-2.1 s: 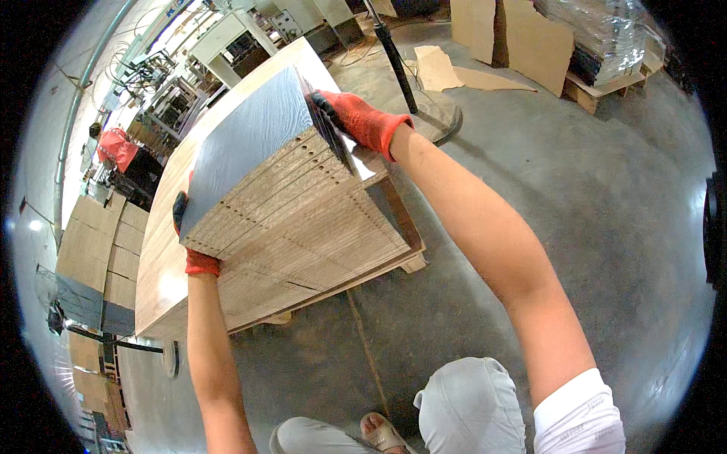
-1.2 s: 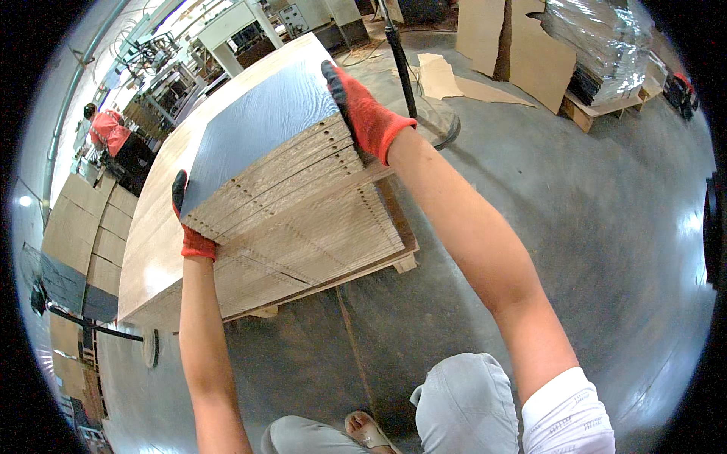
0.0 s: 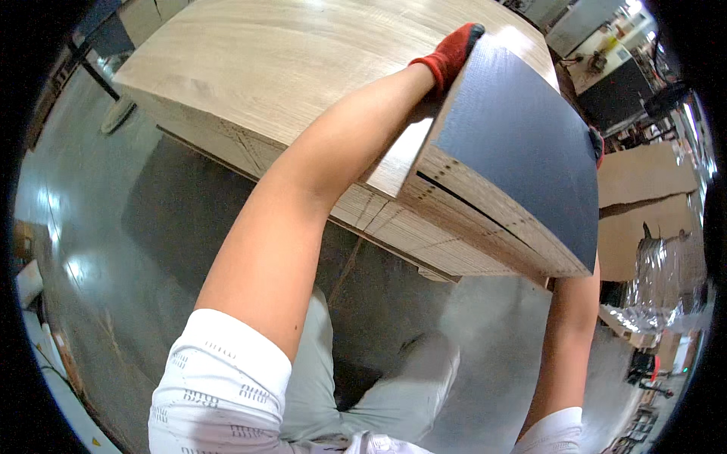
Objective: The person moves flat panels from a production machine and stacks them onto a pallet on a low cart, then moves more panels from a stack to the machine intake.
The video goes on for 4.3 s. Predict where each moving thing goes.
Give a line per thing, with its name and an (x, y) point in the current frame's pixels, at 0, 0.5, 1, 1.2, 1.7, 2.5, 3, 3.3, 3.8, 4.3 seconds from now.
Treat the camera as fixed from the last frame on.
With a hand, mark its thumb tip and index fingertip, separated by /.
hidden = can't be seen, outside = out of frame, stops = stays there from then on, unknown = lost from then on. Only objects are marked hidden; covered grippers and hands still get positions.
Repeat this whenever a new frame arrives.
squared stack of dark-faced drilled panels: (511, 165) (523, 175) (521, 176) (522, 165) (516, 169) stops
left hand: (485, 39)/(485, 49) (490, 44)/(488, 43) (480, 37)/(488, 52) (480, 35)/(487, 49) (395, 145)/(394, 144) (411, 168)/(404, 156) (400, 157)/(393, 144) (395, 171)/(380, 147) (383, 177)/(390, 179) (405, 229)/(407, 208)

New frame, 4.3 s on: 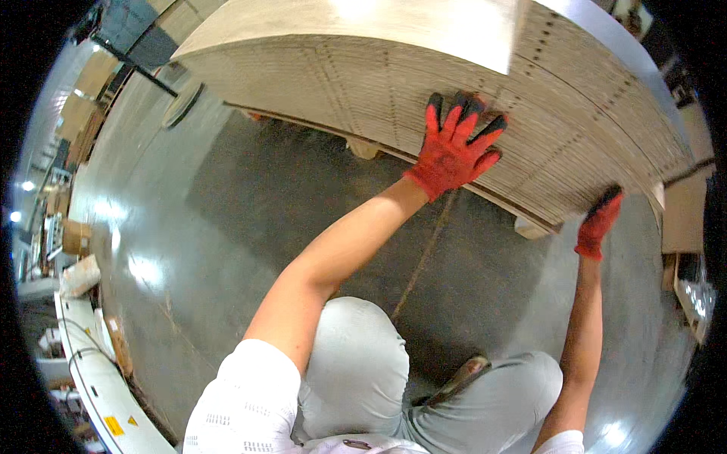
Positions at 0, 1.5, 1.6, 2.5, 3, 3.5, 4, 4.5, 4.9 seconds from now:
left hand: (496, 159)/(497, 132) (250, 399)/(252, 403) (210, 325)/(217, 325) (253, 18)/(255, 30) outside/(288, 7) outside outside/(274, 7) (87, 143)/(93, 150) (81, 124)/(88, 132)
right hand: (613, 199)/(613, 183) (286, 56)/(305, 44) (263, 50)/(278, 36) outside outside outside outside (227, 93)/(234, 99) (222, 82)/(225, 90)

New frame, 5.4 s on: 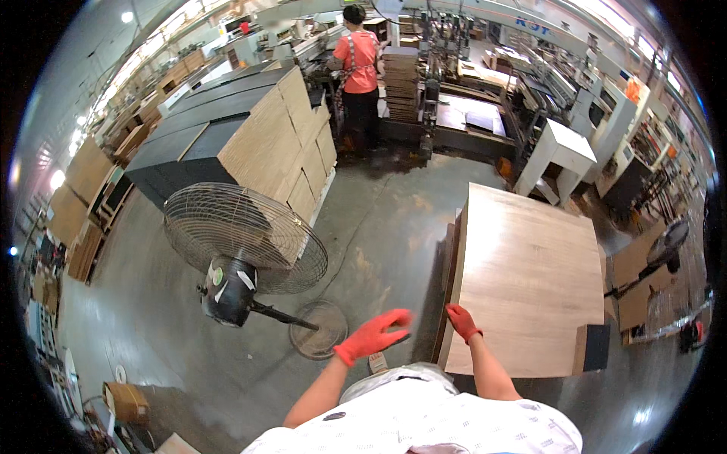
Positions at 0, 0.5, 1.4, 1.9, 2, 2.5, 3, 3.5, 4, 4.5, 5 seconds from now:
left hand: (406, 335)/(409, 317) (283, 243)/(228, 172) (439, 38)/(432, 28) (418, 111)/(414, 98) (424, 127)/(422, 113) (449, 128)/(453, 122) (442, 111)/(438, 110) (449, 109)/(445, 109) (435, 100)/(433, 100) (418, 67)/(415, 66) (374, 67)/(371, 71)
right hand: (449, 310)/(446, 308) (447, 387)/(449, 390) (485, 261)/(483, 264) (468, 229)/(467, 234) (469, 219)/(468, 224) (468, 200)/(468, 204) (475, 178)/(475, 182) (457, 142)/(455, 143) (443, 93)/(444, 92) (419, 71)/(421, 68) (402, 71)/(407, 74)

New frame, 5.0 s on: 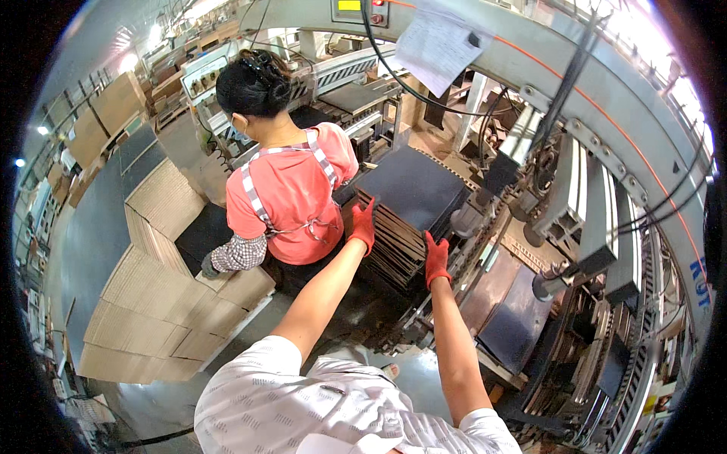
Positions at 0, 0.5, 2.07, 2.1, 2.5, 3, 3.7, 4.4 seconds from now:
first bunch of dark panels: (411, 191) (420, 189) (412, 221) (413, 222) (412, 221) (407, 258) (525, 381) (518, 364)
left hand: (372, 200)/(368, 202) (388, 193)/(378, 191) (357, 244)/(363, 235) (354, 238)/(363, 235) (372, 209)/(382, 212) (347, 256)/(359, 259) (485, 330)/(489, 332) (473, 386)/(480, 370)
right hand: (426, 235)/(439, 237) (442, 226)/(446, 230) (462, 253)/(446, 249) (463, 254)/(447, 251) (453, 256)/(444, 250) (430, 301)/(454, 286) (514, 425)/(541, 398) (530, 369)/(529, 366)

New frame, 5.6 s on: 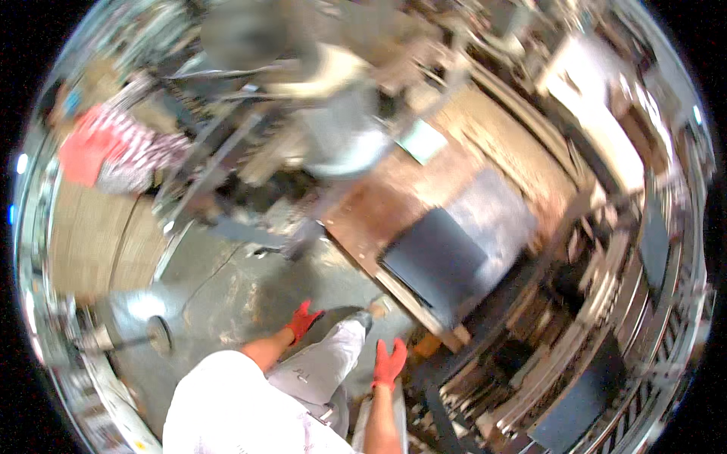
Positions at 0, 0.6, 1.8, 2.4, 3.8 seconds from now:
second bunch of dark panels: (236, 49) (236, 49) (226, 75) (207, 92) (131, 200)
left hand: (321, 312)/(307, 299) (226, 323)/(233, 322) (206, 87)/(210, 94) (190, 91)/(202, 90) (118, 195)/(131, 193)
right hand: (379, 345)/(396, 341) (306, 363)/(320, 352) (257, 95)/(264, 104) (234, 106)/(231, 106) (129, 233)/(155, 207)

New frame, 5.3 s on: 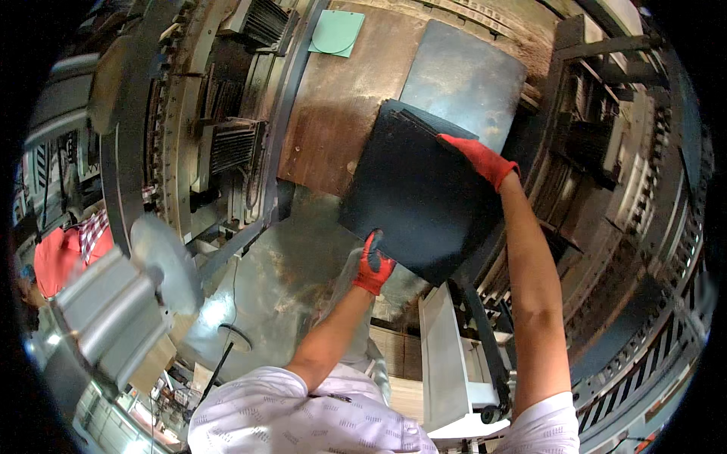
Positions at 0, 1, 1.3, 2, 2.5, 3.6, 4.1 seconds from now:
second bunch of dark panels: (420, 193) (424, 153) (427, 159) (416, 176) (416, 176) hidden hidden
third bunch of dark panels: (80, 182) (80, 182) (80, 182) (80, 182) (80, 182) (133, 122) (143, 119)
left hand: (391, 249)/(389, 234) (352, 109)/(371, 112) (355, 117)/(376, 122) (316, 285)/(316, 280) (273, 303)/(277, 294) (117, 138)/(128, 138) (150, 156)/(151, 149)
right hand: (451, 142)/(438, 136) (478, 169)/(456, 164) (479, 173)/(458, 168) (375, 325)/(378, 321) (364, 339)/(366, 332) (152, 122)/(165, 121) (153, 112)/(164, 111)

